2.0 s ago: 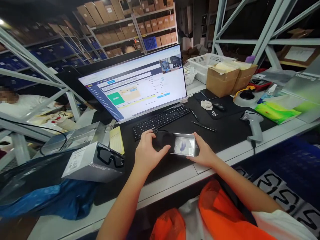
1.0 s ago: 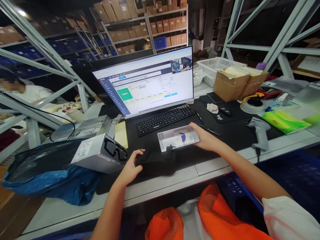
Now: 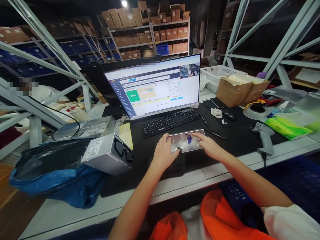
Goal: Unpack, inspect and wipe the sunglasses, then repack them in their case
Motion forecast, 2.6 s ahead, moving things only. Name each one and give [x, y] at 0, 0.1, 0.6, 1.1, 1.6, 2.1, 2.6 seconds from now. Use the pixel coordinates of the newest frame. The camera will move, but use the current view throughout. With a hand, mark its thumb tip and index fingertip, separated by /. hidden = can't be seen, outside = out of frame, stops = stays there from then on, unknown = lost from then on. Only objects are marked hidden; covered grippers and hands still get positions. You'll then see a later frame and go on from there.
white hang tag with blue logo: [189, 140] [188, 139] [185, 138] [174, 143] [174, 142] [177, 140] [224, 118]
right hand: [199, 144]/[190, 135] [202, 142]/[194, 130] [187, 138]/[185, 135] [177, 135]/[177, 135] [175, 136]/[177, 138] [178, 136]/[176, 136] [231, 116]/[231, 120]

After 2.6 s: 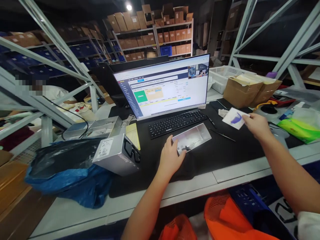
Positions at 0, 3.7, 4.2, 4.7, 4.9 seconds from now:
white hang tag with blue logo: [235, 119] hidden hidden [237, 130] [237, 130]
left hand: [184, 151]/[179, 140] [111, 128]/[108, 129] unknown

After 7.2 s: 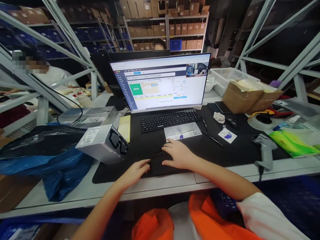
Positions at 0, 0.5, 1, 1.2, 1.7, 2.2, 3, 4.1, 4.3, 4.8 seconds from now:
black zippered sunglasses case: [167, 164] [169, 169] [167, 169] [166, 167] [163, 161] [174, 161] [175, 170] [172, 164] stops
grey pouch with blue drawstring: hidden hidden hidden hidden hidden [173, 160] [172, 159] [223, 152] stops
left hand: [152, 164]/[153, 162] [152, 161]/[147, 173] [152, 163]/[152, 172] [149, 166]/[147, 170] [145, 164]/[142, 171] [159, 162]/[160, 171] [172, 174]/[166, 153] [163, 164]/[165, 158] stops
right hand: [162, 164]/[161, 149] [154, 170]/[154, 152] [152, 165]/[155, 159] [150, 163]/[154, 162] [179, 146]/[179, 154] [191, 152]/[189, 154] [182, 155]/[184, 160] [230, 131]/[230, 135] [231, 131]/[231, 131] [203, 133]/[199, 129]

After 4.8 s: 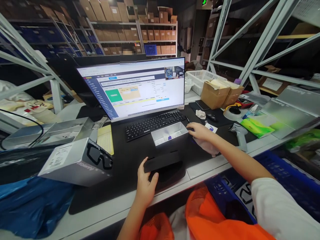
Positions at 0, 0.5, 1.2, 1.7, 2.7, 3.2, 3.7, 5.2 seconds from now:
black zippered sunglasses case: [164, 170] [165, 170] [164, 169] [165, 169] [164, 142] [167, 131] [155, 131] [153, 129]
silver inner box tray: [170, 133] [173, 140] [163, 135] [164, 136] [158, 136] [155, 136] stops
white card with blue logo: [170, 137] [172, 140] [164, 139] [161, 139] hidden hidden hidden hidden
grey pouch with blue drawstring: [208, 146] [208, 146] [208, 146] [208, 146] [208, 146] [208, 146] [207, 143] [168, 140]
left hand: [154, 172]/[156, 164] [155, 172]/[156, 165] [155, 172]/[156, 164] [155, 171]/[156, 164] [147, 141]/[146, 142] [160, 138]/[156, 135] [150, 142]/[143, 136] [155, 126]/[154, 137]
right hand: [189, 131]/[185, 128] [189, 143]/[189, 144] [168, 135]/[171, 135] [170, 128]/[170, 129] [192, 137]/[188, 132] [183, 138]/[181, 131] [198, 133]/[198, 129] [181, 130]/[182, 132]

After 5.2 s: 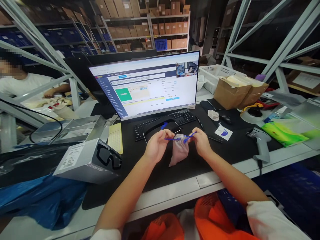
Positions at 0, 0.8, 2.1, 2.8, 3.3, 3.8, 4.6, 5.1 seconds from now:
grey pouch with blue drawstring: [179, 149] [171, 162] [177, 158] [183, 154] [184, 156] [201, 137] [167, 140] [167, 141]
white protective sleeve: hidden hidden hidden hidden [185, 141] [217, 117] [207, 129] [205, 131]
left hand: [165, 131]/[163, 142] [158, 135]/[162, 152] [179, 153]/[179, 152] [173, 146]/[170, 149] [183, 149]/[181, 149] [185, 148]/[187, 147] [162, 139]/[163, 132] [160, 141]/[163, 135]
right hand: [192, 135]/[193, 136] [178, 158]/[174, 152] [182, 151]/[182, 152] [192, 140]/[196, 148] [186, 147]/[188, 148] [214, 119]/[212, 122] [222, 117]/[218, 119] [218, 117]/[214, 120]

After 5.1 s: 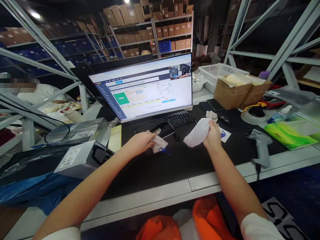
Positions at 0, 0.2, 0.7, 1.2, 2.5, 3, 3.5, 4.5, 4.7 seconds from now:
grey pouch with blue drawstring: [159, 143] [155, 132] [167, 125] stops
white protective sleeve: [198, 133] [196, 134] [193, 136] [171, 146] [166, 144] [167, 146] [162, 137] [176, 136] [173, 143]
clear sunglasses lens: hidden hidden hidden hidden hidden hidden [177, 128] [175, 130] [169, 135]
left hand: [153, 143]/[156, 137] [147, 125]/[148, 130] [166, 130]/[162, 131] [168, 161]/[164, 147] [156, 160]/[154, 150] [154, 157]/[153, 144] [135, 144]/[138, 144] [162, 135]/[161, 138] [152, 136]/[156, 131]
right hand: [210, 119]/[208, 122] [209, 119]/[206, 122] [205, 120]/[203, 124] [183, 134]/[182, 138] unknown

